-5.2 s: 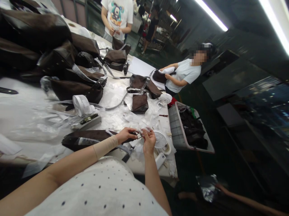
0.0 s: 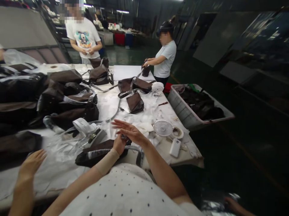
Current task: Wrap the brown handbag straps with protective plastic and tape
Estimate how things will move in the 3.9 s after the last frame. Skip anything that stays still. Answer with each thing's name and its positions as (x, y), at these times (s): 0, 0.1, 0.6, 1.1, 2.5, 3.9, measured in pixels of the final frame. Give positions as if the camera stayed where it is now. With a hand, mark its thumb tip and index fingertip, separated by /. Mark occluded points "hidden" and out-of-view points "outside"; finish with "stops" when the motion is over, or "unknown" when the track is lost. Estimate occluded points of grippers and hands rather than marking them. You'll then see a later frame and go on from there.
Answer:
right hand: (123, 129)/(120, 124) (124, 125)/(122, 122) (121, 130)/(124, 132) (123, 129)/(126, 132) (127, 132)/(130, 134) (130, 133)/(135, 137)

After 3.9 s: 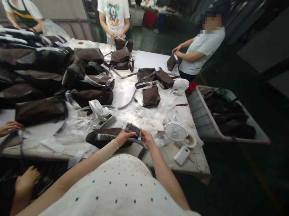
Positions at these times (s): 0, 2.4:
left hand: (132, 127)/(135, 124) (105, 142)/(108, 136)
right hand: (140, 128)/(143, 133) (123, 138)/(124, 128)

